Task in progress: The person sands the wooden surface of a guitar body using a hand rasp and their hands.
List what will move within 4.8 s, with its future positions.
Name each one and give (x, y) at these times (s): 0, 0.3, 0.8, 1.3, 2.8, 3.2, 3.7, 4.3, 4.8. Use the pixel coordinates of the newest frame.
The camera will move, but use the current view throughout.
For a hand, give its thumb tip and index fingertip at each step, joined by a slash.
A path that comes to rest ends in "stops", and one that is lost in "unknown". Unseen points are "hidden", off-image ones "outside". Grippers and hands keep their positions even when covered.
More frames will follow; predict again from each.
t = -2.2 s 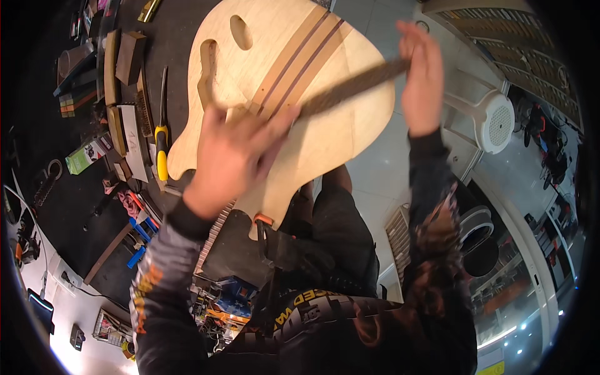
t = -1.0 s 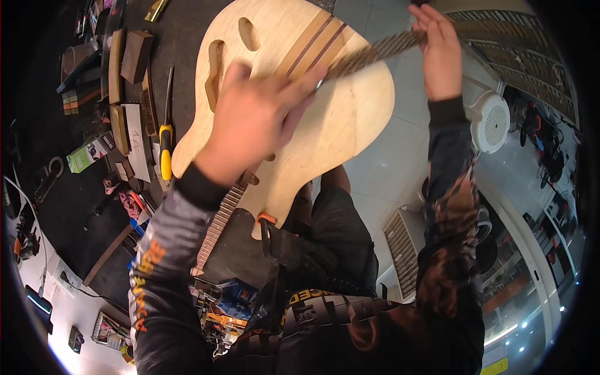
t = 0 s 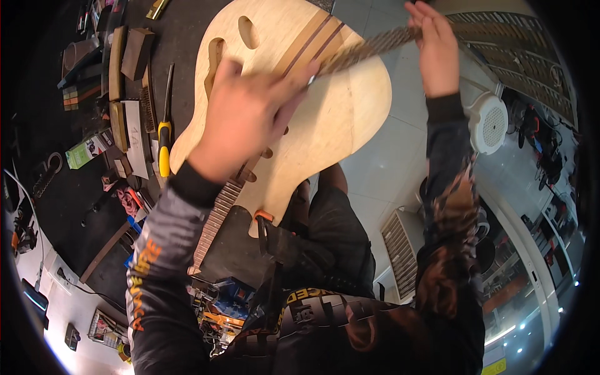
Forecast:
saw rasp with lattice blade: (352, 55) (337, 87) (340, 80) (337, 78) (340, 103) (337, 83) (353, 71) (340, 110) (364, 58)
left hand: (294, 97)/(315, 66) (280, 127)/(301, 95) (284, 120)/(302, 86) (274, 123)/(292, 89) (281, 141)/(298, 107) (280, 131)/(297, 93) (295, 109)/(313, 77) (279, 146)/(295, 114) (301, 90)/(318, 60)
right hand: (429, 21)/(416, 9) (415, 44)/(404, 28) (412, 31)/(399, 15) (410, 34)/(396, 19) (404, 47)/(389, 33) (413, 25)/(398, 10) (430, 32)/(418, 16) (424, 65)/(413, 45) (440, 38)/(431, 23)

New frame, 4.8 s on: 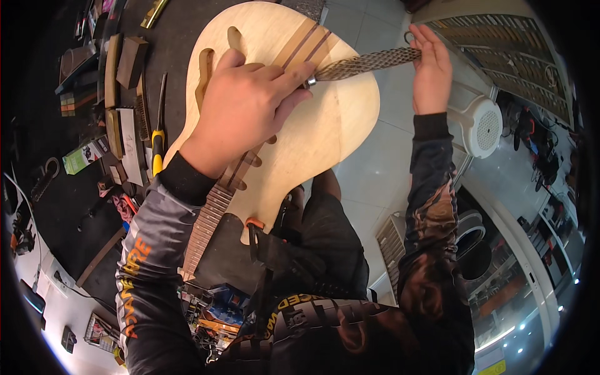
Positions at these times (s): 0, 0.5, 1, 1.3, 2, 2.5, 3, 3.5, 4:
saw rasp with lattice blade: (353, 67) (310, 148) (317, 141) (335, 103) (344, 78) (326, 120) (321, 134) (324, 130) (325, 135)
left hand: (290, 99)/(307, 69) (254, 180)/(255, 154) (265, 171)/(262, 149) (277, 137)/(277, 111) (291, 114)/(261, 104) (279, 152)/(252, 145) (272, 173)/(270, 154) (273, 169)/(275, 147) (274, 170)/(276, 148)
right hand: (430, 44)/(421, 29) (389, 94)/(379, 71) (400, 87)/(394, 71) (415, 66)/(413, 55) (419, 58)/(423, 57) (410, 79)/(410, 78) (401, 84)/(400, 86) (405, 85)/(405, 83) (407, 91)/(408, 91)

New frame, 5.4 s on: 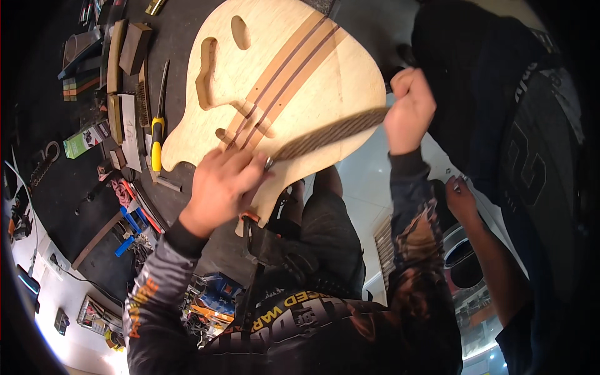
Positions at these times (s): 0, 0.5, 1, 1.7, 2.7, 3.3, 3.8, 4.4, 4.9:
saw rasp with lattice blade: (317, 139) (321, 121) (331, 110) (347, 89) (342, 112) (326, 150) (336, 135) (328, 139) (328, 145)
left hand: (270, 170)/(271, 148) (268, 158)/(268, 135) (275, 147)/(277, 123) (293, 134)/(291, 111) (294, 148)/(291, 131) (278, 178)/(286, 158) (286, 171)/(293, 150) (268, 178)/(283, 154) (271, 180)/(289, 156)
right hand: (408, 83)/(406, 87) (411, 73)/(408, 73) (418, 68)/(417, 69) (425, 49)/(422, 47) (413, 62)/(411, 61) (403, 89)/(398, 88) (408, 82)/(402, 82) (392, 80)/(384, 67) (400, 83)/(402, 62)

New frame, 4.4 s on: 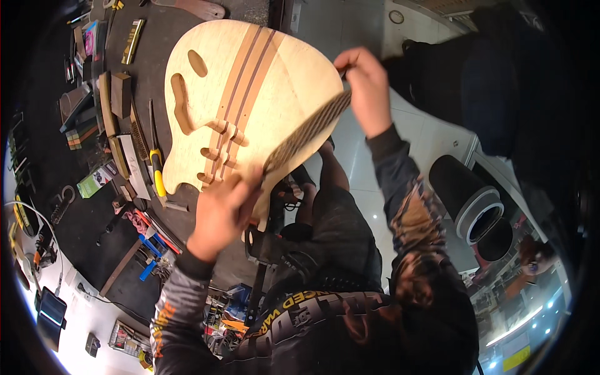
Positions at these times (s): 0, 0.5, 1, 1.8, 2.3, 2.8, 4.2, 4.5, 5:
saw rasp with lattice blade: (300, 138) (302, 143) (297, 144) (304, 131) (298, 149) (298, 148) (291, 93) (288, 109) (178, 66)
left hand: (255, 186)/(261, 161) (258, 187)/(266, 162) (255, 186)/(261, 161) (259, 175)/(266, 150) (259, 189)/(266, 165) (253, 189)/(261, 167) (249, 155)/(253, 126) (250, 157)/(250, 132) (180, 147)/(166, 124)
right hand: (352, 64)/(339, 54) (362, 65)/(356, 43) (361, 65)/(357, 52) (372, 60)/(368, 49) (370, 69)/(367, 61) (368, 67)/(365, 61) (352, 16)/(343, 10) (342, 23)/(334, 18) (258, 71)/(255, 32)

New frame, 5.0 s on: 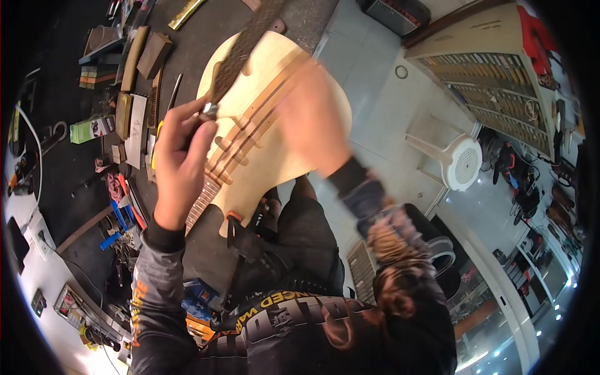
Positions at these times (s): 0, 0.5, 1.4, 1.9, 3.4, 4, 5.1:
saw rasp with lattice blade: (238, 56) (168, 189) (242, 289) (338, 240) (340, 266) (361, 245) (360, 237)
left hand: (211, 126)/(204, 101) (174, 250)/(162, 234) (242, 313)/(233, 299) (326, 263)/(318, 253) (353, 271)/(353, 272) (379, 254)/(378, 256) (379, 245)/(377, 246)
right hand: (293, 88)/(304, 57) (330, 103)/(338, 77) (394, 248)/(391, 243) (436, 227)/(433, 221) (333, 100)/(298, 89) (353, 105)/(311, 103) (362, 103)/(322, 112)

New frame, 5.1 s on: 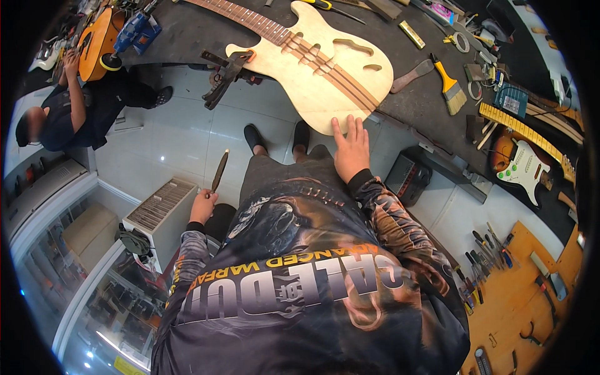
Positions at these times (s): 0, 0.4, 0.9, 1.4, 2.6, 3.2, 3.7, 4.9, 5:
saw rasp with lattice blade: (218, 174) (219, 170) (219, 171) (205, 175) hidden (155, 147) (101, 105) (306, 108) (301, 106)
left hand: (217, 194)/(214, 193) (215, 191)/(212, 189) (215, 192)/(211, 191) (199, 195)/(194, 192) (165, 179)/(163, 176) (133, 164)/(138, 155) (50, 137)/(62, 113) (278, 69)/(298, 80) (275, 69)/(294, 81)
right hand: (343, 147)/(335, 118) (331, 137)/(331, 109) (335, 136)/(342, 109) (308, 138)/(300, 115) (279, 190)/(284, 190) (289, 121)/(310, 102) (293, 118)/(318, 108) (352, 159)/(356, 155) (342, 151)/(349, 148)

